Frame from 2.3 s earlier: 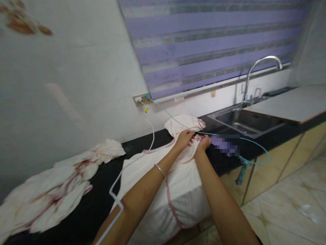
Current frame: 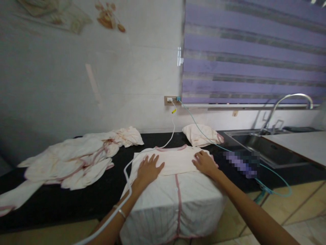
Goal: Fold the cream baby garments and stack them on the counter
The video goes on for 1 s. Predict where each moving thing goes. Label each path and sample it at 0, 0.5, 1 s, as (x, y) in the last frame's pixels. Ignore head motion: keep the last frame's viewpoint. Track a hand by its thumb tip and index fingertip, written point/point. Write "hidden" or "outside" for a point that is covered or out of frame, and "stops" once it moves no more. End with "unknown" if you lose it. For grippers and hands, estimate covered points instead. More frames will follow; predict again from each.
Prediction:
right hand: (194, 161)/(195, 157) (198, 170)/(198, 160) (187, 160)/(185, 156)

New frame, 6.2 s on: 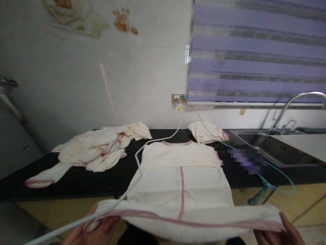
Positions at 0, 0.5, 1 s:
cream baby garment with pink trim: (182, 184) (178, 173) (178, 163)
left hand: (100, 205)/(103, 202) (126, 158)/(126, 155) (144, 141)/(148, 142)

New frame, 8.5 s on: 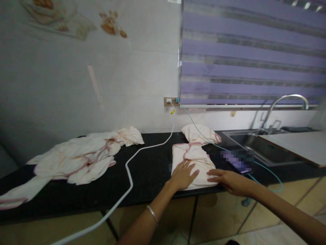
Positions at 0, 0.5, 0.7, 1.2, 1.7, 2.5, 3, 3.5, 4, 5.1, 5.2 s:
cream baby garment with pink trim: (193, 166) (193, 167) (193, 167) (196, 167) (193, 168) (193, 170) (191, 175) (192, 181) (188, 179) (169, 173) (169, 175)
left hand: (198, 174)/(195, 165) (198, 179)/(194, 165) (199, 179)/(194, 165) (199, 179)/(195, 166) (187, 158)/(183, 151) (184, 162)/(179, 154) (184, 168)/(176, 159) (189, 165)/(191, 156) (182, 166)/(179, 159) (145, 208)/(157, 174) (139, 220)/(155, 180)
right hand: (223, 185)/(207, 182) (195, 172)/(188, 167) (190, 163)/(188, 159) (192, 154)/(193, 150) (192, 154)/(193, 149) (192, 156)/(194, 149) (190, 159)/(191, 152) (188, 165)/(186, 157) (187, 171)/(183, 155) (189, 204)/(181, 176) (191, 203)/(180, 177)

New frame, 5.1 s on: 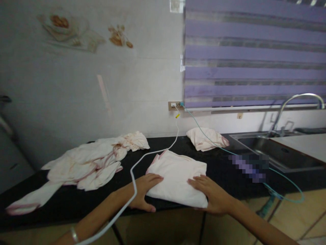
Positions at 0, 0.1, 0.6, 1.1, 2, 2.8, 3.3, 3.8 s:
cream baby garment with pink trim: (177, 180) (177, 182) (174, 186) (173, 198) (172, 195) (177, 203) (181, 189) (178, 187)
left hand: (153, 216)/(164, 180) (147, 230)/(163, 187) (142, 221)/(157, 186) (150, 213)/(164, 196) (154, 215)/(164, 197) unknown
right hand: (199, 213)/(189, 183) (201, 212)/(188, 184) (203, 213)/(187, 184) (200, 215)/(185, 193) (190, 202)/(186, 199) (199, 209)/(198, 210) (192, 160)/(189, 160) (191, 162)/(192, 168)

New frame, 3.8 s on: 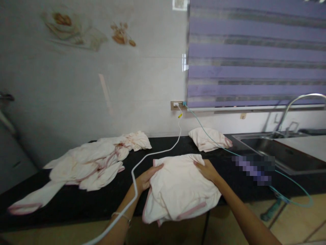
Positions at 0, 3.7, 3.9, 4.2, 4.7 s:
cream baby garment with pink trim: (181, 188) (204, 136) (203, 136) (205, 137) (206, 136)
left hand: (165, 167)/(169, 169) (191, 130)/(192, 129) unknown
right hand: (194, 162)/(195, 168) (210, 127)/(214, 125) (212, 126)/(216, 122) (200, 127)/(201, 123) (180, 144)/(178, 143)

